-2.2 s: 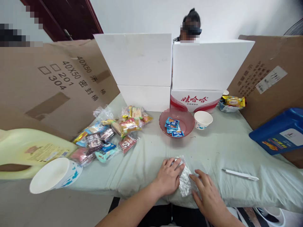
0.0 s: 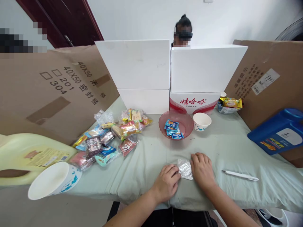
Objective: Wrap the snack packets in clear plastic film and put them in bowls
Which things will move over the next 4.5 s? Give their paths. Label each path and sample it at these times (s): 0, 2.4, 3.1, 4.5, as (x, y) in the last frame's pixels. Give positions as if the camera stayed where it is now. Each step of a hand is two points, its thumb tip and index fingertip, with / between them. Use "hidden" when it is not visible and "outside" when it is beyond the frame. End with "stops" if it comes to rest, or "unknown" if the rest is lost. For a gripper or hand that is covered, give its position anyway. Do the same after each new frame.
silver-white snack packet in clear film: (185, 169) (130, 130) stops
yellow and red snack packet: (129, 129) (173, 167) (170, 168) (172, 171)
clear plastic film sheet: hidden (180, 166) (169, 162) (169, 161)
white pen-shaped cutter: (240, 175) (238, 178) (197, 182) (225, 172)
left hand: (175, 181)/(182, 177) (178, 180)/(176, 165) (169, 177)/(175, 170) (149, 171)/(151, 169)
right hand: (191, 161)/(190, 157) (224, 174)/(221, 167) (183, 181)/(173, 171) (194, 159)/(190, 153)

